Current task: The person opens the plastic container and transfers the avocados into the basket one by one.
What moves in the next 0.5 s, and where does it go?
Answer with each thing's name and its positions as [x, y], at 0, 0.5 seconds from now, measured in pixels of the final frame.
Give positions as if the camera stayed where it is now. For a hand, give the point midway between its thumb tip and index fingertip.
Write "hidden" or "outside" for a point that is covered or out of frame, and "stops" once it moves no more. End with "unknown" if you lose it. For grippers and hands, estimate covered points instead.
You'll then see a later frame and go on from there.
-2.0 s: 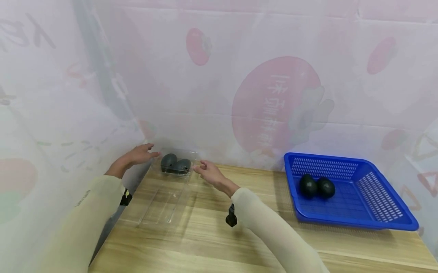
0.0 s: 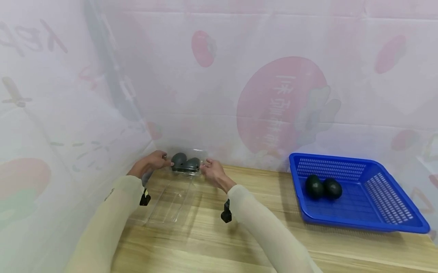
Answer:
clear plastic clamshell container: [187, 163] [196, 161]
dark green avocado: [179, 162] [187, 160]
left hand: [165, 158] [174, 161]
right hand: [199, 162] [208, 159]

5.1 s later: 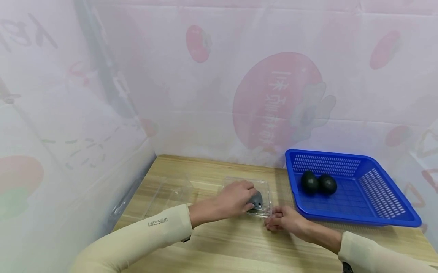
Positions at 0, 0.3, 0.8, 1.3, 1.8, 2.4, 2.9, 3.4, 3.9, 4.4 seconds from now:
left hand: [249, 200] [256, 208] [260, 215] [257, 214] [260, 212] [258, 212] [261, 211] [263, 211] [251, 199] [229, 186]

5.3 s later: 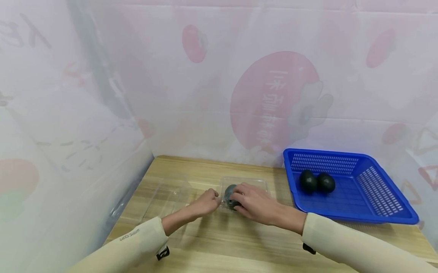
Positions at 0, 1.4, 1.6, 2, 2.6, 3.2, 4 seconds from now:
left hand: [213, 202] [214, 212] [214, 213] [213, 213] stops
right hand: [226, 203] [216, 208] [217, 210] [217, 209] [216, 208] [219, 203] [227, 197]

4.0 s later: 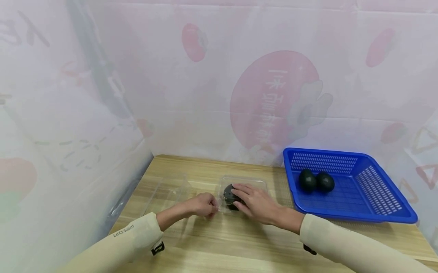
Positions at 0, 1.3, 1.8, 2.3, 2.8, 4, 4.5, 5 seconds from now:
clear plastic clamshell container: [244, 196] [242, 194] [243, 191] stops
left hand: [210, 212] [223, 193] [225, 192] unknown
right hand: [227, 197] [237, 178] [241, 165] [243, 155] [245, 148] [252, 149] [251, 159] [250, 169]

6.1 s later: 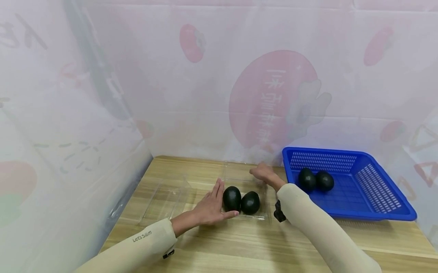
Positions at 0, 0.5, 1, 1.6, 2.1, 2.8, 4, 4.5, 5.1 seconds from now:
right hand: [248, 173] [249, 170] [245, 170] [241, 174] [240, 183] [241, 195] [240, 206] [238, 202] [237, 203]

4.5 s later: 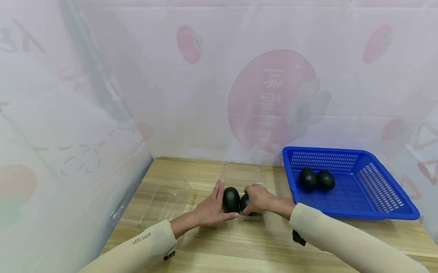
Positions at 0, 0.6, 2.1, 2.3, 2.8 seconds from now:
dark green avocado: [249, 204] [249, 203] [256, 189] [258, 186] [269, 180]
right hand: [238, 203] [237, 204] [244, 191] [246, 188] [255, 180]

